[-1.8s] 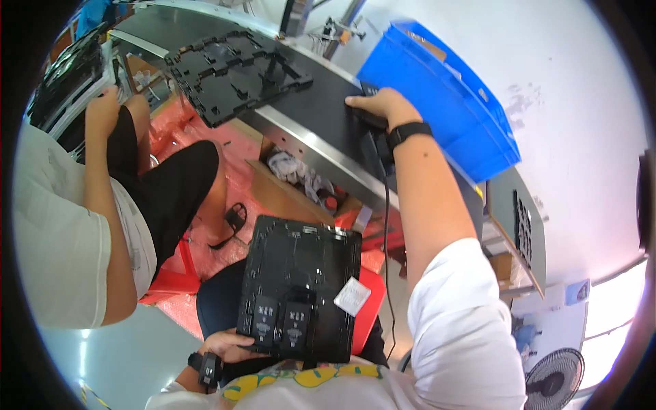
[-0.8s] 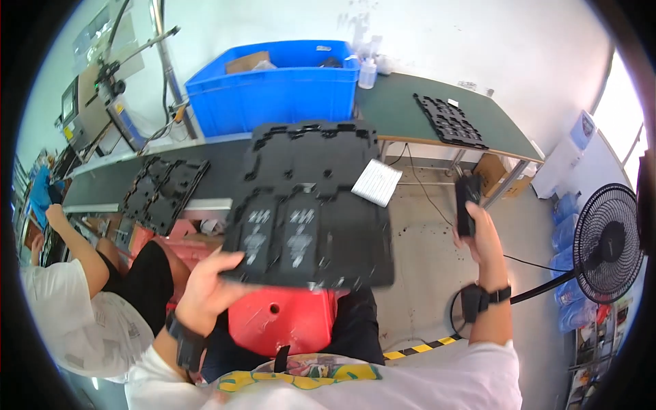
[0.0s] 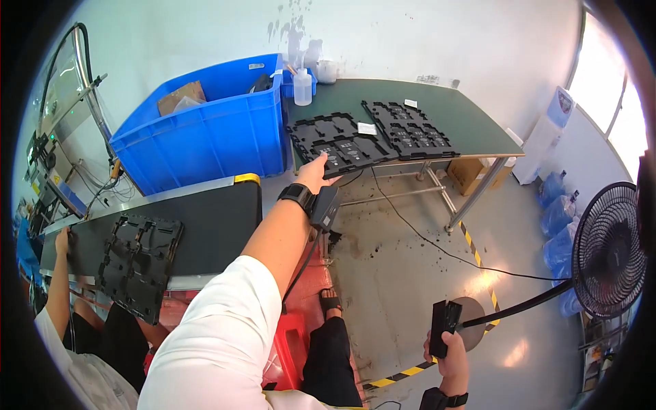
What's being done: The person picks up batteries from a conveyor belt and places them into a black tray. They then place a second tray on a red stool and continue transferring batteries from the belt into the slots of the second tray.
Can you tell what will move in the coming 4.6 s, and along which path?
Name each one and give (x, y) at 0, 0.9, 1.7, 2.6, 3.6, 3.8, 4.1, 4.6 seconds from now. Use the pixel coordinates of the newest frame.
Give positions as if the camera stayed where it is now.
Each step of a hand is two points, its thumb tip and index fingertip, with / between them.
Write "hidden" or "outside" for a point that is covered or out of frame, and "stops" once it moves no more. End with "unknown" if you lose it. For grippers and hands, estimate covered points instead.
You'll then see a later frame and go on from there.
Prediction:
black tray with white label: (340, 141) (321, 150) stops
stack of black batteries: (444, 328) (370, 169) (330, 148) hidden hidden hidden hidden hidden
black plastic tray: (140, 261) (205, 257) (192, 329) (239, 360) (227, 368) stops
flat black battery: hidden (67, 244) (67, 244) (67, 244) (190, 206) (196, 212) (170, 249) (220, 342)
flat black battery: hidden hidden (64, 240) (64, 240) (64, 240) (121, 220) (138, 207) (165, 202)
left hand: (327, 149)/(332, 153) (190, 288)/(211, 295) (134, 345)/(144, 334) (214, 369)/(204, 358) (124, 274)/(122, 265) (128, 225)/(115, 214) (128, 213)/(126, 209) (165, 206)/(151, 202)
right hand: (445, 332)/(437, 331) (364, 169)/(375, 184) (335, 150)/(361, 140) (332, 233)/(342, 208) (201, 208)/(220, 200) (210, 218)/(229, 204) (195, 258)/(223, 257) (231, 357)/(241, 356)

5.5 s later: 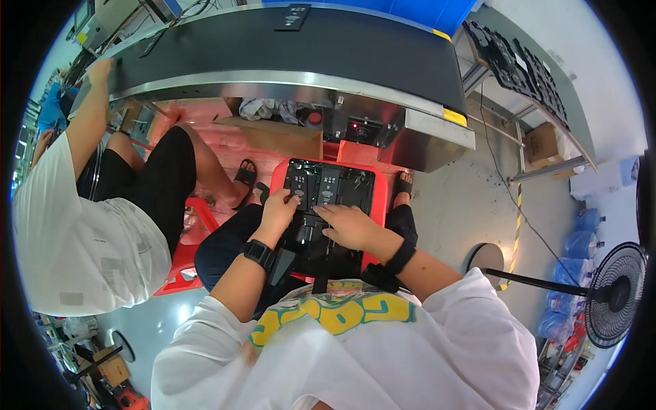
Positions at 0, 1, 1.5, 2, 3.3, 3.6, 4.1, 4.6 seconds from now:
flat black battery: (292, 17) (400, 31) (349, 196) (358, 199) (348, 187) stops
flat black battery: (152, 43) (152, 43) (152, 43) (152, 43) (423, 39) (426, 37) (348, 235) (337, 243)
flat black battery: hidden (151, 42) (151, 42) (151, 42) (151, 42) (151, 42) (293, 16) (440, 47)
left hand: (297, 199)/(292, 198) (323, 214)/(319, 188) (310, 201)/(313, 173) (326, 216)/(334, 191) (347, 234)/(354, 210) (344, 225)/(352, 200) (349, 106)/(350, 95) (442, 70)/(443, 39)
right hand: (328, 232)/(318, 211) (394, 32)/(411, 38) (357, 201)/(372, 210) (353, 214)/(361, 208) (411, 37)/(429, 40) (426, 32)/(436, 50) (349, 236)/(361, 241) (378, 251)/(377, 244)

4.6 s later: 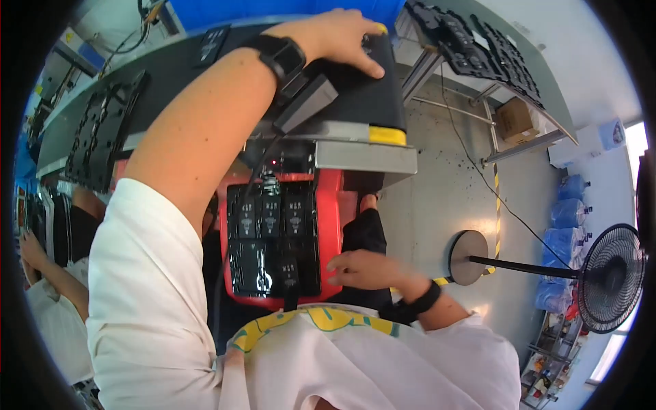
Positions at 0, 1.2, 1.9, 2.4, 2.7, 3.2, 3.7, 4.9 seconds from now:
black plastic tray: (105, 130) (105, 130) (105, 130) (105, 130) (342, 112) (445, 279) (341, 297) (291, 261)
flat black battery: (369, 43) (252, 279) stops
flat black battery: (211, 46) (263, 221) (271, 278) (268, 286) (268, 286) (268, 286) (268, 286) hidden
left hand: (373, 71)/(373, 32) (261, 288)/(258, 259) (280, 274)/(281, 255) (282, 279)/(282, 263) (275, 224)/(273, 205) (283, 230)/(281, 204) (257, 266)/(233, 244) (238, 250)/(233, 249)
right hand: (333, 282)/(333, 272) (289, 224)/(320, 225) (317, 288)/(297, 262) (321, 248)/(306, 222) (408, 176)/(398, 134) (502, 243)/(503, 230) (376, 286)/(377, 267) (261, 293)/(274, 264)

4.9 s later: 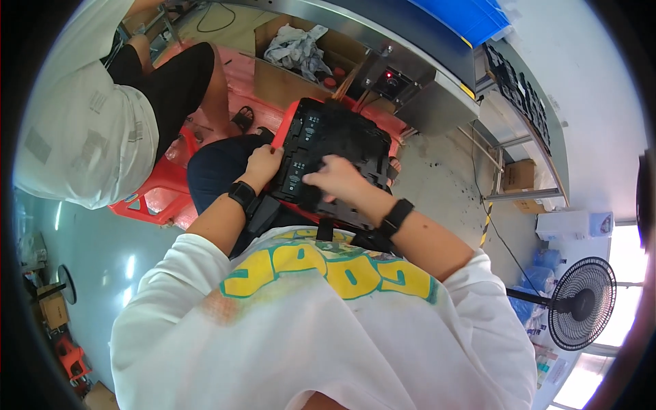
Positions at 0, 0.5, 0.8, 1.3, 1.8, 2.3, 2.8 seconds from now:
black plastic tray: (346, 164) (328, 160) (320, 160) (317, 165) (317, 165) (325, 161) (327, 163)
left hand: (282, 149)/(271, 151) (279, 168)/(278, 157) (278, 171)/(269, 169) (275, 176)/(265, 174) (272, 168)/(266, 173) (280, 169)/(271, 174) (284, 189)/(275, 181)
right hand: (305, 180)/(321, 167) (368, 175)/(374, 178) (351, 191)/(358, 206) (347, 197)/(353, 210) (346, 190)/(353, 210) (364, 183)/(384, 189) outside

